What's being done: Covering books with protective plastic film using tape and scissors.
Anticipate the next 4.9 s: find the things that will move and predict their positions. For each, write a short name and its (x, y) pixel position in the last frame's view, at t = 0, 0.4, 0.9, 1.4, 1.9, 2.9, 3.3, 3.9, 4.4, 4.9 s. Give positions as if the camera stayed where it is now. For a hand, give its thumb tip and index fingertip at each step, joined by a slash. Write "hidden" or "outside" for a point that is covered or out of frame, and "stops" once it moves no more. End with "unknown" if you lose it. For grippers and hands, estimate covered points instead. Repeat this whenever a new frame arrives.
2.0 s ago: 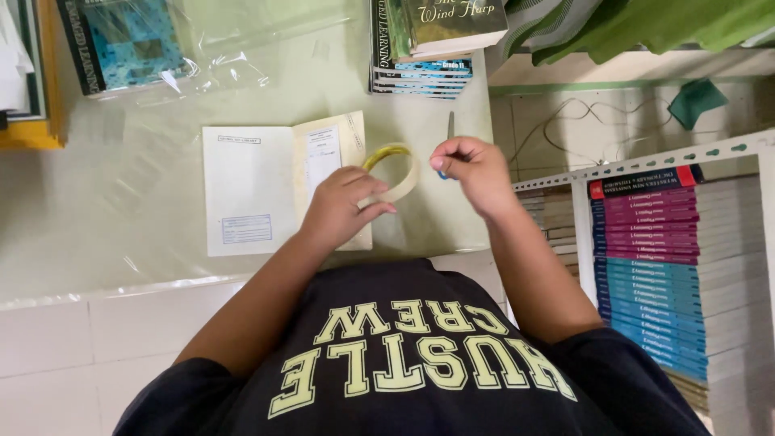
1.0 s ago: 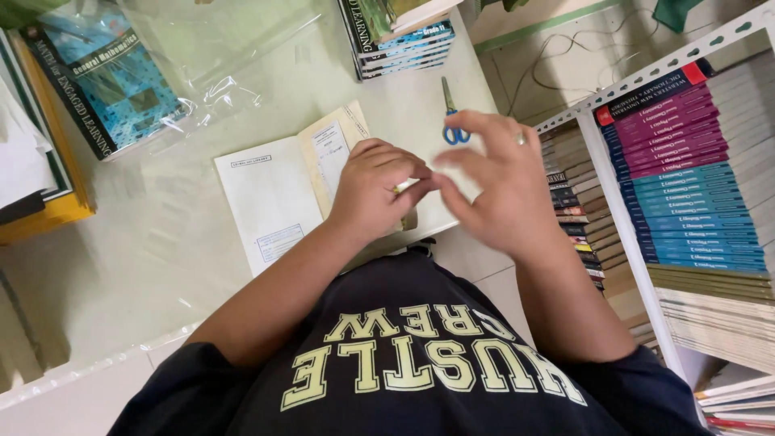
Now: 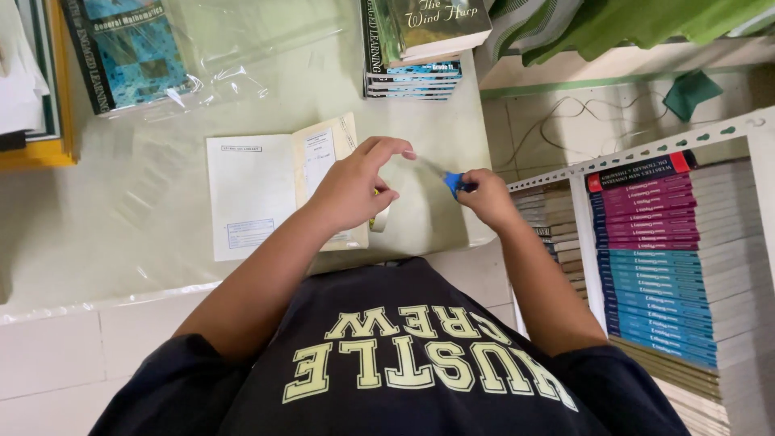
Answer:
roll of clear tape: (379, 216) (383, 230) (376, 232) (387, 210) (406, 238) (432, 143) (441, 153) stops
blue-handled scissors: (449, 179) (440, 217) (442, 208) (432, 180) (443, 190) stops
black and yellow Science, Technology, and Society book: (291, 191) (291, 191) (291, 191) (291, 191) (291, 191) (291, 191) (291, 191) (291, 191) (309, 223) (292, 233)
strip of clear tape: hidden (416, 183) (408, 175) (414, 158) (447, 148) (460, 179) (470, 131) (472, 133) (366, 242) (351, 248)
left hand: (395, 194)/(410, 153) (396, 218)/(419, 171) (389, 226)/(415, 170) (387, 220)/(418, 144) (411, 220)/(447, 133) (437, 153)/(459, 100) (448, 176)/(470, 125) (382, 189)/(390, 173) (338, 252)/(356, 241) (335, 267)/(338, 249)
right hand: (458, 196)/(465, 183) (457, 247)/(468, 230) (460, 236)/(472, 225) (439, 194)/(453, 180) (464, 151)/(462, 139) (467, 183)/(465, 182) (464, 132)/(471, 117) (468, 137)/(474, 129) (380, 250)/(381, 243) (366, 259)/(370, 252)

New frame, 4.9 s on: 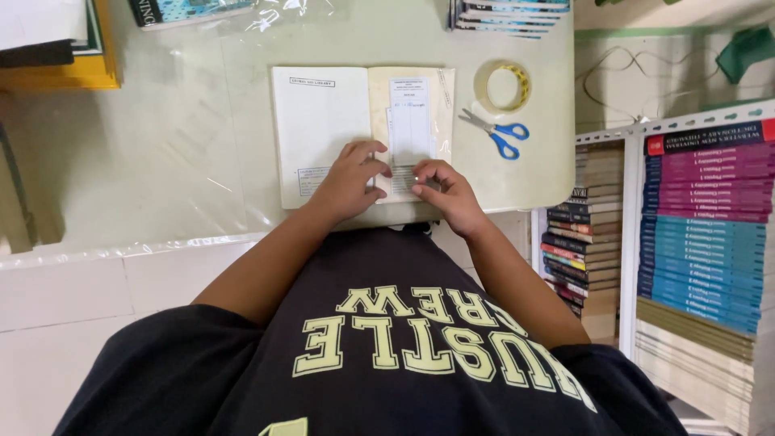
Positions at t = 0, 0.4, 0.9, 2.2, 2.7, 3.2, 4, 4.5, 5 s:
black and yellow Science, Technology, and Society book: (364, 136) (365, 136) (364, 133) (364, 133) (363, 134) (365, 135) (355, 126) (347, 124) (347, 126)
left hand: (381, 199)/(387, 179) (368, 186)/(386, 186) (393, 194)/(382, 190) (381, 188)/(370, 180) (380, 182)/(370, 176) (379, 196)/(365, 174) (327, 122)/(349, 148) (320, 157)/(292, 119) (346, 120)/(338, 70)
right hand: (417, 192)/(421, 185) (411, 194)/(415, 191) (414, 192)/(419, 190) (407, 191)/(417, 189) (405, 191)/(417, 189) (401, 189)/(420, 166) (377, 204)/(366, 169) (351, 193)/(333, 163) (335, 167)/(351, 115)

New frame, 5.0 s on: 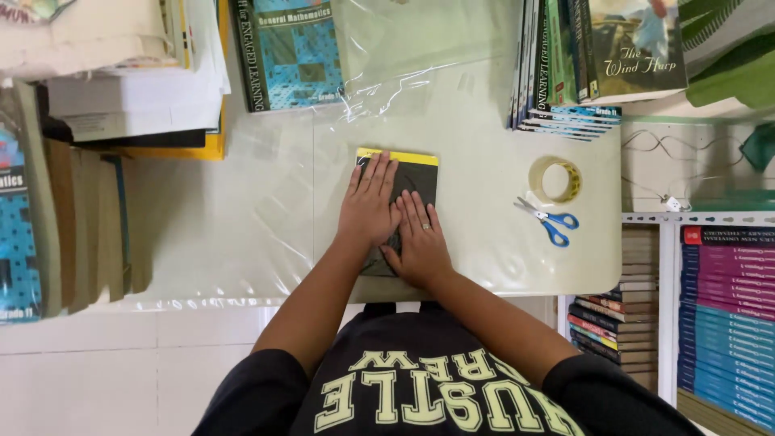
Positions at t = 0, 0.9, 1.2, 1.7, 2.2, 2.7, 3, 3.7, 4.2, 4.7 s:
black and yellow Science, Technology, and Society book: (396, 208) (379, 211) (376, 202) (450, 206) (421, 205) (401, 207) (394, 215) (401, 218) (407, 229) (411, 235)
clear plastic film sheet: (418, 61) (418, 61) (418, 61) (418, 61) (418, 61) (418, 61) (418, 61) (418, 61) (365, 91) (387, 118)
left hand: (395, 204)/(392, 160) (368, 204)/(348, 156) (356, 225)/(327, 178) (421, 211)/(431, 184) (387, 204)/(382, 192) (398, 220)/(389, 177) (392, 231)/(385, 182) (371, 184)/(360, 144) (367, 143)/(337, 98) (398, 188)/(384, 153)
right hand: (383, 247)/(401, 201) (390, 237)/(417, 193) (397, 211)/(417, 194) (416, 192)/(434, 186) (429, 234)/(436, 203) (402, 223)/(429, 185) (396, 206)/(411, 166) (398, 211)/(405, 171) (404, 226)/(407, 187) (421, 213)/(453, 158)

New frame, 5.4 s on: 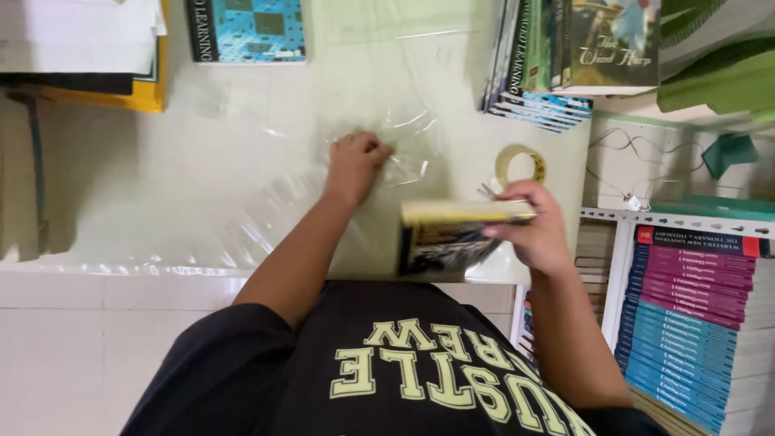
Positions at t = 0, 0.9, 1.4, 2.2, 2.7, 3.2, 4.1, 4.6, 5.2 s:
black and yellow Science, Technology, and Society book: (458, 235) (294, 29) outside (262, 80) stops
clear plastic film sheet: (390, 103) (425, 159) (425, 159) (425, 159) (396, 146) (402, 159) (418, 171) (419, 171) (404, 179)
left hand: (384, 159)/(390, 151) (328, 114)/(310, 92) (309, 89)/(298, 71) (314, 101)/(274, 64) (358, 222)/(371, 171) (373, 194)/(377, 157) (257, 175)/(244, 147) (235, 167)/(224, 163) (377, 238)/(374, 189)
right hand: (489, 233)/(505, 201) (395, 50)/(385, 44) outside (373, 32)/(365, 23) (383, 128)/(377, 141) (385, 174)/(390, 175) (360, 193)/(353, 192) (366, 193)/(360, 194) (411, 181)/(406, 179)

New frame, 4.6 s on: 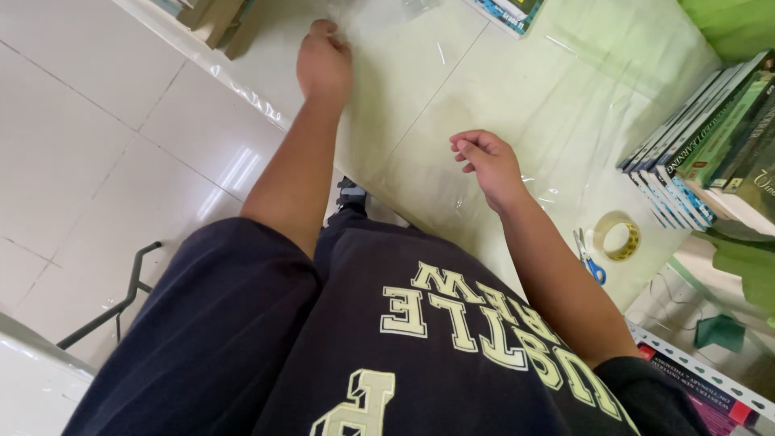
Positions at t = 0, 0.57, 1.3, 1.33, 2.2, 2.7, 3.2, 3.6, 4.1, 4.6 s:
bunch of paperbacks topped by The Wind Harp: (753, 163) (753, 163) (753, 163) (753, 163) (753, 163) (753, 163) (753, 163) (756, 63) (684, 67) (707, 58)
clear plastic film sheet: (521, 151) (499, 151) (523, 107) (522, 107) (491, 94) (482, 116) (480, 63) stops
left hand: (342, 49)/(334, 39) (446, 192)/(472, 145) (453, 136)/(470, 132) (457, 134)/(470, 130) (433, 22)/(436, 24) (430, 66)/(423, 4) (549, 170)/(560, 142) (597, 143)/(601, 124) (619, 75)/(608, 67) (645, 62)/(624, 36)
right hand: (463, 145)/(453, 143) (506, 157)/(501, 153) (507, 189)/(525, 175) (513, 187)/(532, 170) (545, 155)/(544, 149) (547, 177)/(548, 172) (600, 150)/(604, 142) (649, 125)/(734, 77) (709, 110)/(742, 95) (664, 126)/(708, 101)

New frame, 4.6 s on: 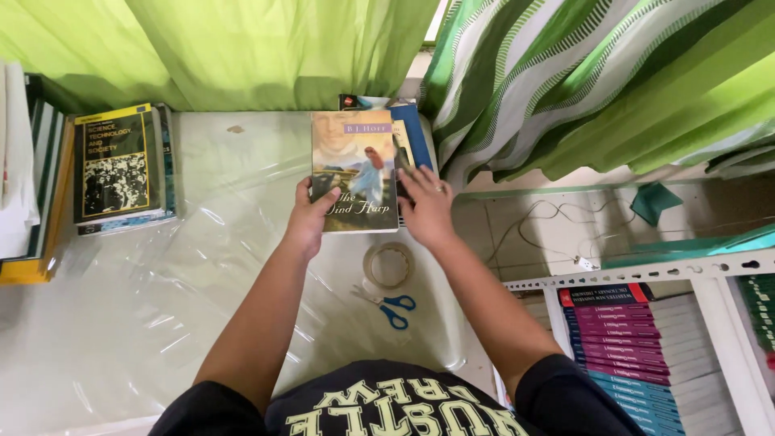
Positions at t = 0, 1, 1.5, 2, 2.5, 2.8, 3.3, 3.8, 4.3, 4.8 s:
blue Steps to Jesus book: (413, 139) (405, 181) (389, 242) (380, 280) (295, 333) (302, 330) (308, 339) (324, 338) (312, 319) (314, 315)
bunch of paperbacks topped by The Wind Harp: (354, 171) (307, 198) (344, 191) (301, 405) stops
clear plastic film sheet: (230, 272) (230, 272) (230, 272) (241, 317) (266, 313) (283, 314) (277, 320) (295, 310) (313, 299) (320, 297)
left hand: (336, 188)/(318, 176) (292, 210)/(304, 211) (364, 190)/(359, 167) (318, 286)/(311, 268) (289, 364)/(293, 338) (275, 377)/(275, 347) (270, 374)/(238, 339) (246, 342)/(254, 314) (246, 352)/(234, 323) (256, 339)/(259, 308)
right hand: (399, 202)/(404, 170) (422, 213)/(435, 207) (407, 269)/(413, 241) (414, 305)/(408, 281) (340, 355)/(333, 325) (338, 352)/(334, 336) (338, 368)/(343, 344) (367, 355)/(364, 332) (353, 310)/(345, 296) (353, 312)/(355, 303)

